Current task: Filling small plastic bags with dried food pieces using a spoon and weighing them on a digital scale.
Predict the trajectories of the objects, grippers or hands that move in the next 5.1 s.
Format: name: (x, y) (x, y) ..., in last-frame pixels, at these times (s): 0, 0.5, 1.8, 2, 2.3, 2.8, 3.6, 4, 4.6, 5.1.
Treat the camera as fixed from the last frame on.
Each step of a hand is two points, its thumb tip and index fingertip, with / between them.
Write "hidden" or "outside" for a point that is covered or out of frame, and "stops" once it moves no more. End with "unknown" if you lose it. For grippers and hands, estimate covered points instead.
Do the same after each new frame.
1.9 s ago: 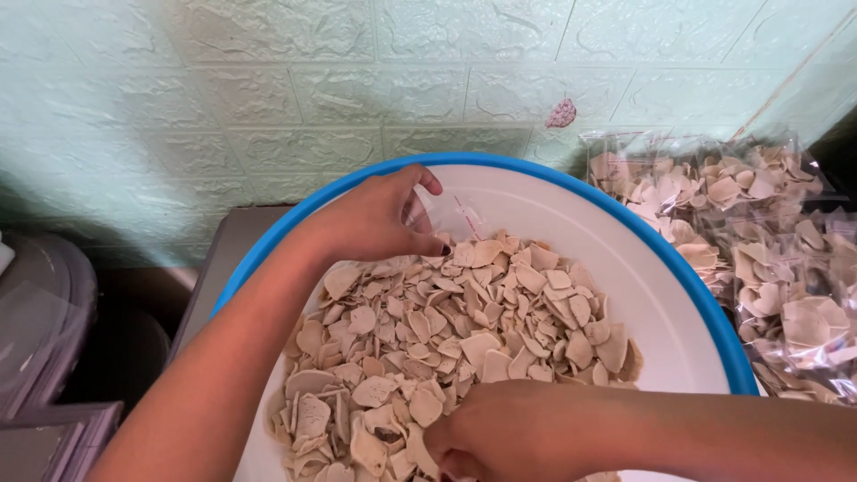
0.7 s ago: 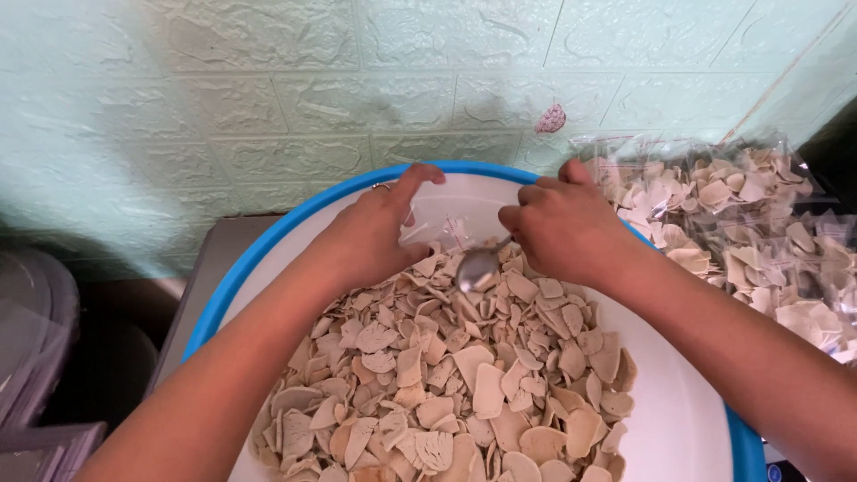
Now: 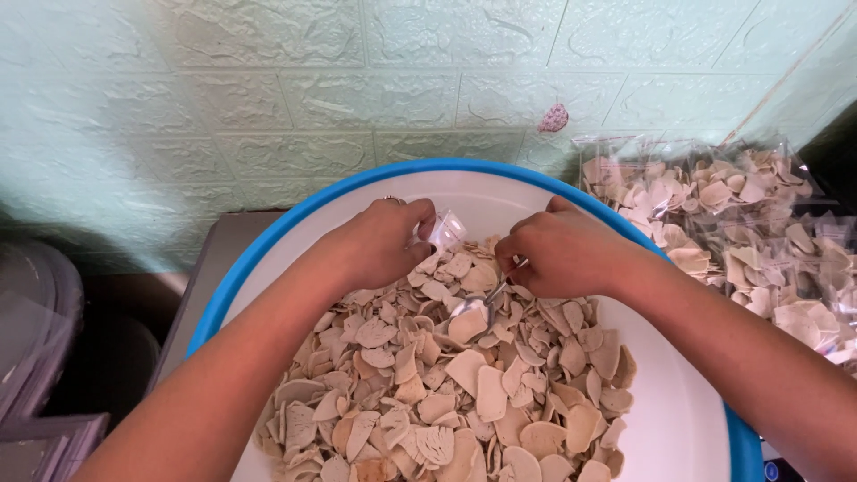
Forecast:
metal spoon: (482, 305) (466, 319) (475, 286) (492, 263) (497, 250) (500, 241) (505, 241) (502, 259) (487, 297) (495, 285)
small clear plastic bag: (441, 237) (435, 245) (431, 253) (431, 256) (420, 262) (423, 263) (442, 268) (448, 275) (453, 281) (430, 265)
left hand: (424, 246)/(421, 240) (421, 241)/(421, 245) (430, 259)/(419, 242) (458, 241)/(424, 252) (424, 232)/(410, 252) (419, 253)/(420, 251) (446, 292)/(420, 270) (446, 297)/(426, 270) (433, 313)/(453, 270) (393, 259)/(416, 243)
right hand: (514, 275)/(524, 279) (501, 289)/(506, 290) (484, 247)/(520, 253) (497, 218)/(537, 228) (507, 192)/(553, 216) (518, 177)/(565, 209) (525, 196)/(563, 208) (514, 220)/(552, 225) (500, 236)/(530, 234) (525, 207)/(552, 214)

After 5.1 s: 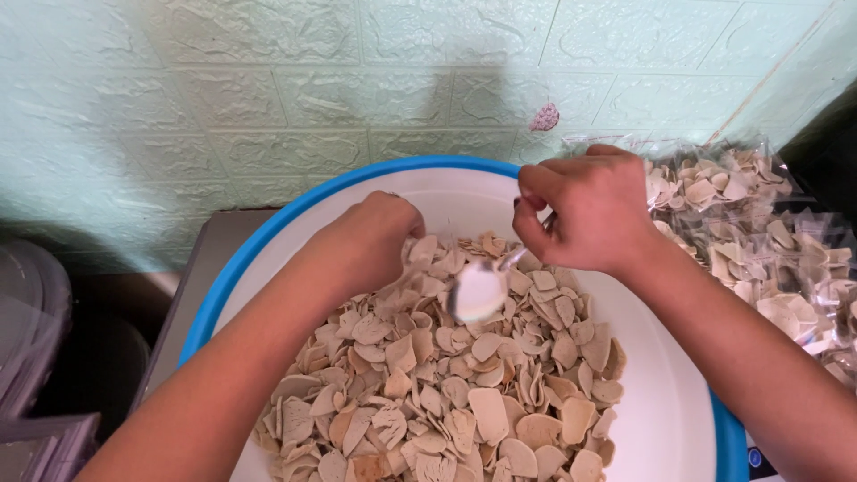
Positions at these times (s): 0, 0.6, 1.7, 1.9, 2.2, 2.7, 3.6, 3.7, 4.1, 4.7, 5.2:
metal spoon: (490, 280) (461, 293) (458, 336) (462, 318) (475, 273) (474, 272) (464, 306) (451, 301) (432, 317) (435, 339) (451, 343)
left hand: (389, 255)/(412, 239) (396, 241)/(406, 232) (397, 249)/(409, 239) (399, 258)/(406, 241) (407, 271)/(410, 248) (411, 294)/(419, 251) (375, 238)/(402, 228) (376, 241)/(403, 231) (377, 248)/(408, 235) (387, 256)/(411, 236) (379, 255)/(408, 238)
right hand: (519, 203)/(546, 209) (487, 266)/(505, 259) (467, 308)/(504, 291) (469, 282)/(515, 272) (489, 236)/(538, 239) (494, 229)/(542, 242) (497, 269)/(521, 268) (484, 272)/(504, 270) (464, 300)/(475, 292) (459, 325)/(471, 315) (456, 336)/(475, 314)

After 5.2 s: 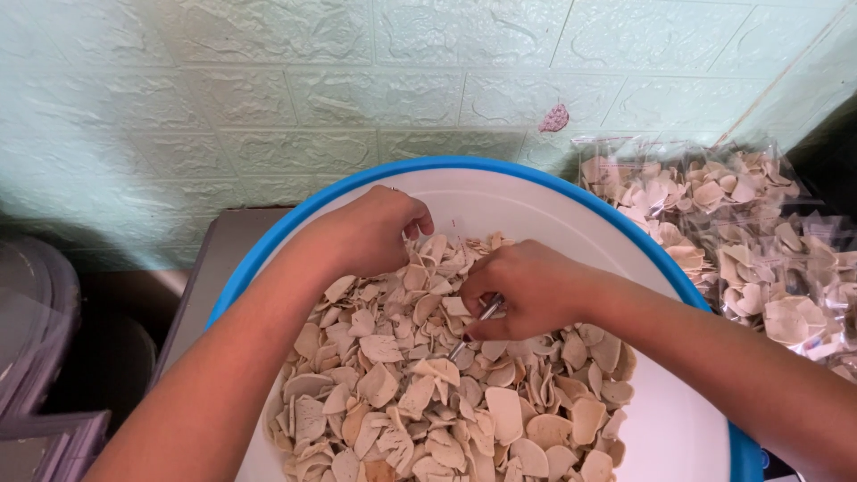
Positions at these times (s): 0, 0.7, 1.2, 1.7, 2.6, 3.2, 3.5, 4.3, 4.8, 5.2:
metal spoon: (463, 343) (479, 258) (467, 262) (474, 254) (468, 258) (456, 280) (465, 277) (456, 309) (451, 330) (462, 322)
left hand: (391, 255)/(420, 239) (415, 285)/(433, 242) (407, 280)/(427, 242) (388, 234)/(414, 227) (380, 250)/(414, 250) (381, 248)/(407, 242) (383, 247)/(408, 237) (383, 250)/(409, 238) (381, 250)/(411, 239) (399, 264)/(417, 239)
right hand: (468, 336)/(487, 315) (499, 222)/(547, 233) (492, 224)/(547, 243) (501, 217)/(551, 236) (511, 249)/(516, 247) (494, 262)/(505, 259) (503, 261)/(515, 261) (485, 294)/(505, 289) (479, 313)/(497, 306) (479, 286)/(516, 280)

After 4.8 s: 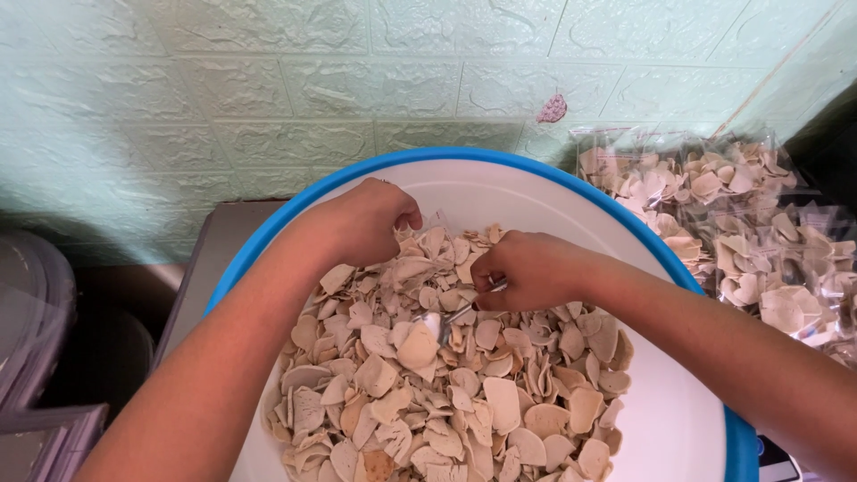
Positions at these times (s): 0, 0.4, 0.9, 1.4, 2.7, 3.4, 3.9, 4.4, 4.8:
metal spoon: (449, 321) (459, 313) (465, 248) (461, 246) (518, 196) (581, 109) (536, 128) (515, 159) (499, 180)
small clear plastic bag: (420, 249) (422, 249) (419, 249) (424, 245) (454, 176) (457, 155) (440, 136) (425, 115) (407, 122)
left hand: (378, 241)/(409, 230) (397, 255)/(414, 230) (407, 269)/(419, 233) (410, 267)/(419, 233) (437, 217)/(448, 114) (477, 193)/(472, 151) (465, 178)/(451, 119) (455, 162)/(439, 101) (439, 151)/(407, 113)
right hand: (477, 304)/(495, 297) (476, 277)/(514, 270) (489, 208)/(545, 229) (502, 209)/(558, 239) (541, 188)/(519, 173) (567, 137)/(534, 138) (551, 148)/(531, 149) (547, 167)/(534, 161) (525, 190)/(559, 193)

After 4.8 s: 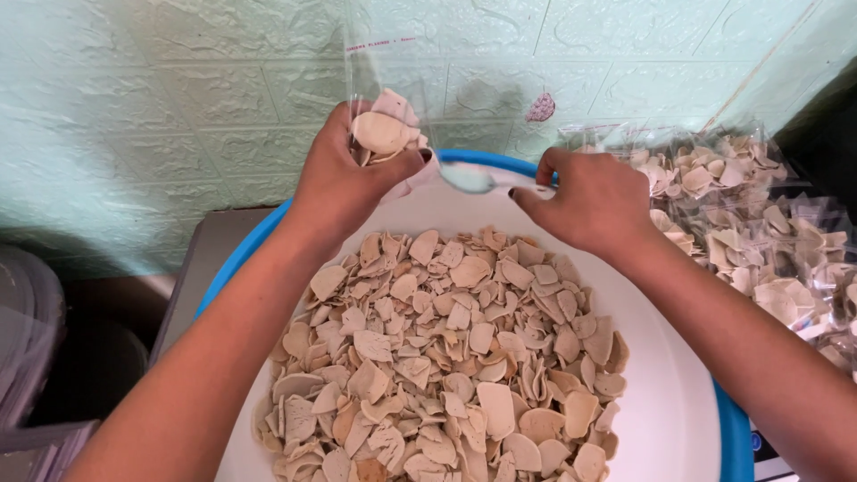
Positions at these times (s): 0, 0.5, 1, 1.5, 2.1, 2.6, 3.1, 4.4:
metal spoon: (487, 181) (481, 229) (474, 235) (478, 245) (457, 264) (446, 306) (444, 318) (489, 237)
small clear plastic bag: (390, 126) (404, 134) (410, 142) (412, 144) (414, 144) (415, 145) (417, 147) (416, 224)
left hand: (423, 155)/(390, 117) (434, 164)/(410, 132) (437, 176)/(411, 141) (440, 180)/(414, 144) (441, 187)/(416, 146) (443, 189)/(414, 147) (441, 192)/(414, 149) (396, 267)/(395, 211)
right hand: (513, 191)/(548, 193) (546, 229)/(522, 225) (530, 217)/(527, 228) (532, 224)/(529, 232) (510, 237)/(502, 243) (494, 272)/(488, 275) (481, 286)/(479, 288) (507, 193)/(543, 214)

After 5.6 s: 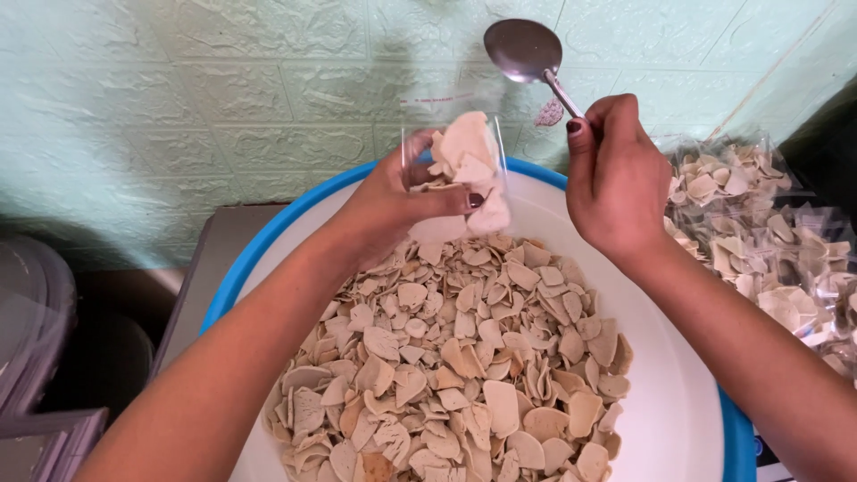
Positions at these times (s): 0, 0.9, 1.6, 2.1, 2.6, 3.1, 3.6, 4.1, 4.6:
metal spoon: (542, 70) (561, 81) (795, 71) (724, 190) (684, 255) (730, 240) (730, 241) (722, 255) (703, 280)
small clear plastic bag: (457, 171) (451, 145) (677, 126) (698, 310) (689, 345) stops
left hand: (473, 204)/(457, 138) (475, 196)/(474, 144) (430, 186)/(407, 137) (358, 219)/(340, 154) (354, 220)/(338, 152) (350, 220)/(337, 151) (350, 219)/(337, 151) (351, 219)/(337, 152) (358, 223)/(341, 153)
right hand: (582, 121)/(592, 125) (535, 160)/(544, 141) (723, 115)/(723, 138) (724, 290)/(728, 307) (699, 298)/(683, 309) (765, 279)/(730, 287) (753, 285)/(729, 288) (735, 296)/(730, 302) (693, 315)/(691, 325)

